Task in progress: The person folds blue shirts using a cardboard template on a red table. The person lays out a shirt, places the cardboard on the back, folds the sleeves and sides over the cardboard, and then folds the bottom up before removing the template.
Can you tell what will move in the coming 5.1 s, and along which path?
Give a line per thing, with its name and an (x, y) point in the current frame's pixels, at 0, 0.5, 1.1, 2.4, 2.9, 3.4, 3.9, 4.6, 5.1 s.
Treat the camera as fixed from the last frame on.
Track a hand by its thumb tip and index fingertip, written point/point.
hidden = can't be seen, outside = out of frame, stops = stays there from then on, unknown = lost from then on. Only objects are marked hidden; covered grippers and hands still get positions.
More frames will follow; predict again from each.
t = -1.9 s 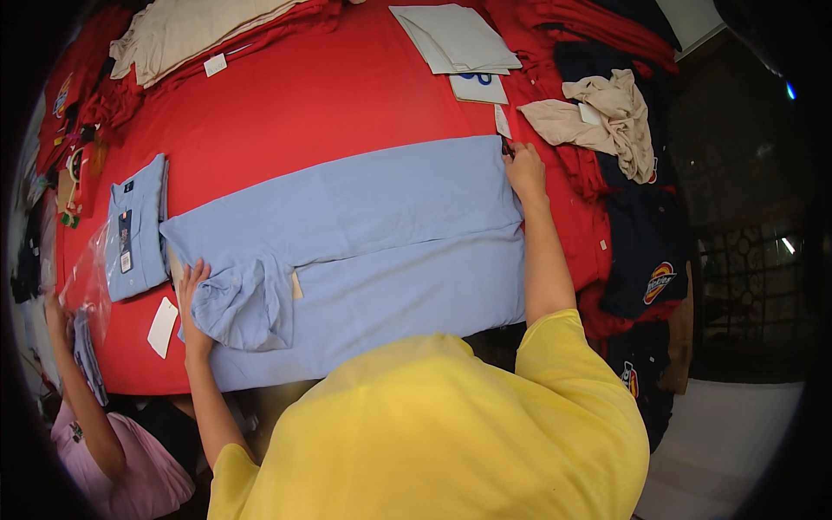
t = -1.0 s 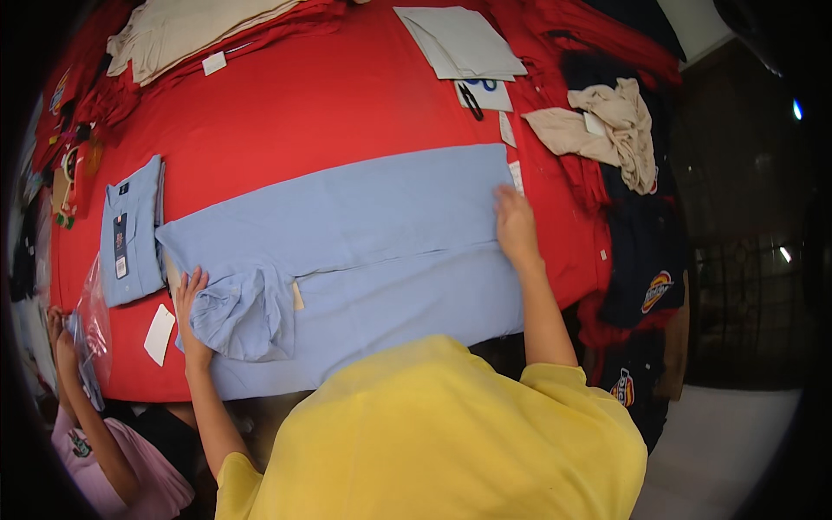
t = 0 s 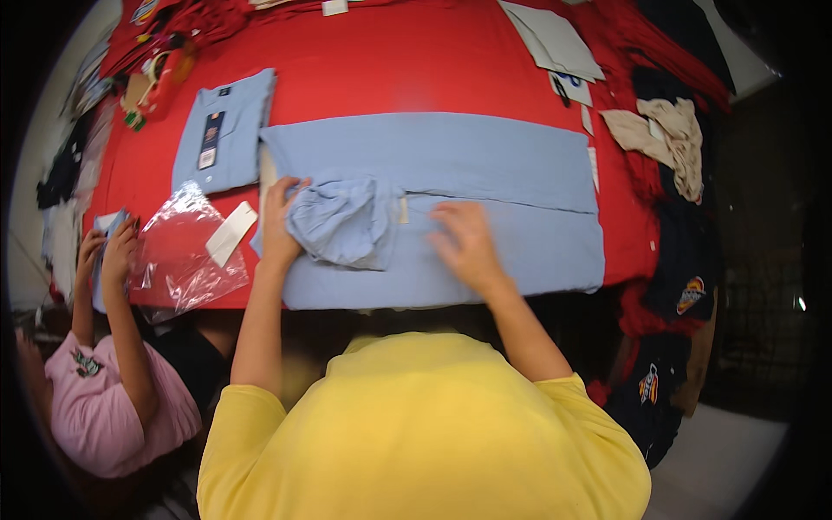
light blue long-sleeved shirt: (429, 214) (410, 215) (403, 225) (414, 219) (401, 222) (403, 169) (428, 172) (446, 170) (413, 164)
left hand: (311, 212)/(306, 181) (313, 208)/(304, 192) (307, 208)/(306, 199) (316, 220)/(301, 187) (304, 203)/(301, 193) (305, 192)/(292, 174) (287, 186)/(283, 172) (275, 178)/(270, 172) (283, 177)/(273, 162)
right hand: (441, 239)/(443, 219) (340, 252)/(335, 234) (386, 334)/(365, 321) (441, 309)/(442, 301) (406, 326)/(409, 323) (433, 164)/(422, 150) (576, 234)/(579, 229) (575, 169)/(581, 160) (537, 137)/(538, 122)

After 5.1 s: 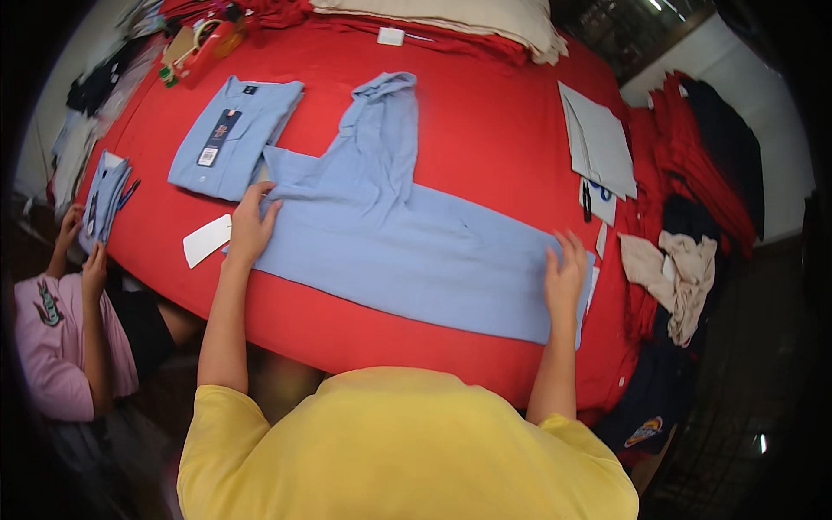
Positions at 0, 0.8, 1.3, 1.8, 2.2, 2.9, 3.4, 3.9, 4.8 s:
light blue long-sleeved shirt: (403, 240) (378, 256) (406, 249) (420, 255) (427, 258) (392, 245) stops
left hand: (275, 202)/(271, 183) (273, 216)/(278, 185) (266, 212)/(288, 200) (378, 235)/(383, 207) (431, 264)/(434, 216) (425, 247)/(418, 224) (416, 255)/(432, 215) (494, 258)/(512, 256) (511, 267)/(516, 266)
right hand: (543, 249)/(549, 233) (443, 185)/(422, 161) (479, 287)/(454, 277) (563, 293)/(579, 282) (561, 312)/(580, 314) (459, 287)/(462, 262) (514, 269)/(516, 262) (503, 290)/(509, 285) (489, 295)/(479, 293)

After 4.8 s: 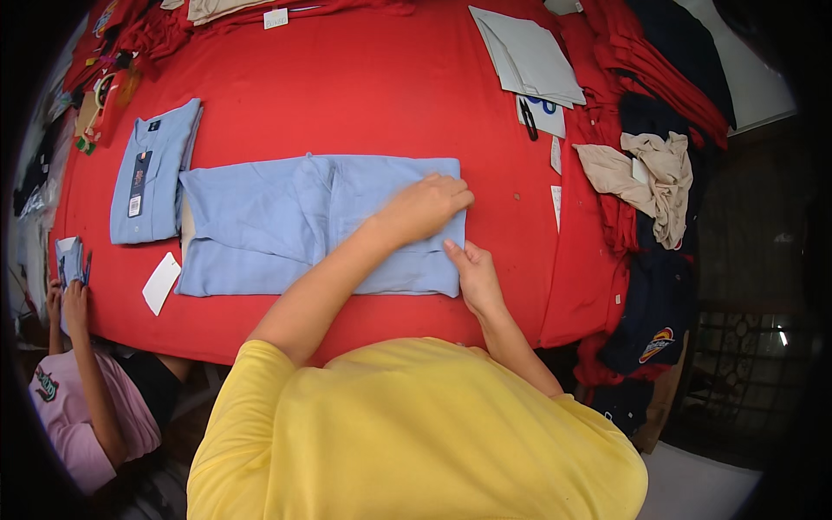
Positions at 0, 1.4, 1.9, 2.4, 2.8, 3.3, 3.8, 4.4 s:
light blue long-sleeved shirt: (325, 224) (255, 228) (255, 234) (253, 237) (253, 239) (258, 237) (278, 228) (379, 179)
left hand: (460, 209)/(465, 207) (201, 227)/(187, 234) (258, 176)/(245, 163) (313, 181)/(297, 157) (316, 179)/(295, 160) (268, 181)/(244, 172) (238, 267)/(213, 258) (319, 235)/(332, 194)
right hand: (445, 245)/(436, 245) (324, 237)/(322, 211) (318, 202)/(318, 197) (312, 210)/(317, 210) (314, 260)/(319, 251) (306, 239)/(314, 212) (331, 211)/(342, 168) (364, 157)/(368, 119)

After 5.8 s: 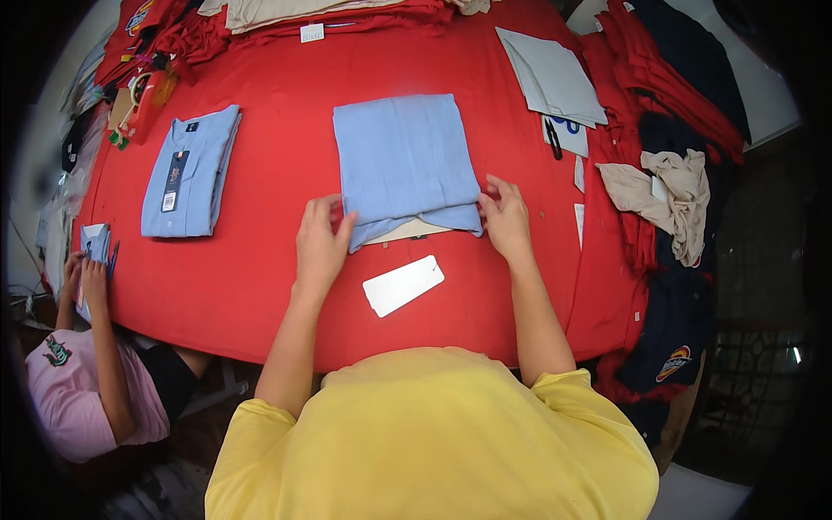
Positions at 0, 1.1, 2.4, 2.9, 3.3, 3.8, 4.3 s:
light blue long-sleeved shirt: (406, 162) (404, 163) (402, 165) (406, 169) (404, 167) (404, 170) (404, 203)
left hand: (360, 215)/(346, 204) (359, 218)/(356, 224) (379, 226)/(379, 206) (328, 212)/(328, 225) (358, 228)/(346, 238) (364, 241)/(346, 234) (276, 195)/(284, 182)
right hand: (481, 195)/(486, 176) (464, 201)/(472, 208) (457, 204)/(449, 188) (490, 202)/(490, 205) (469, 208)/(486, 208) (465, 212)/(481, 206) (526, 163)/(515, 149)

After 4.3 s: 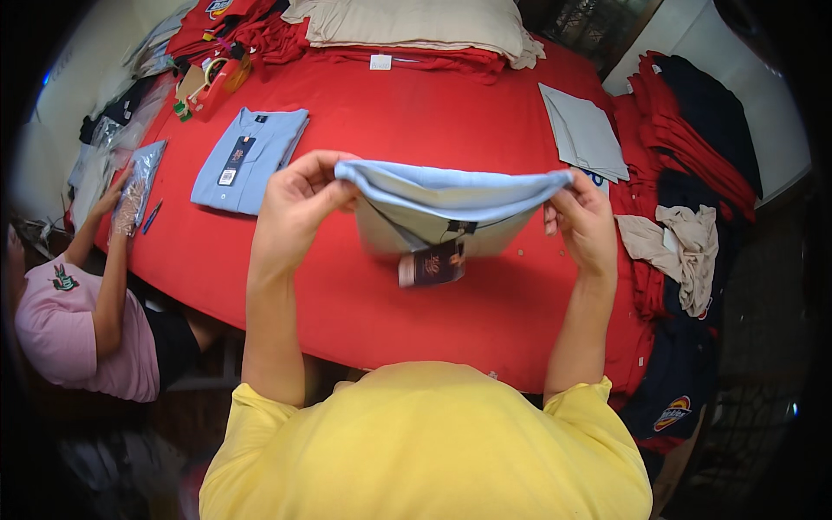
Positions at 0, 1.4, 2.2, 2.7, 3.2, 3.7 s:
light blue long-sleeved shirt: (452, 211) (418, 151) (187, 227) (261, 166) (239, 157) (199, 156)
stack of folded blue shirts: (247, 160) (247, 160) (247, 160) (247, 160) (194, 194) (170, 196)
left hand: (353, 180)/(360, 173) (311, 123)/(310, 111) (104, 218)/(106, 205) (237, 111)/(245, 108) (277, 177)/(271, 140) (224, 193)/(220, 158)
right hand: (552, 193)/(544, 182) (510, 159)/(506, 120) (262, 201)/(229, 158) (303, 133)/(308, 119) (282, 164)/(299, 139) (342, 47)/(341, 33)

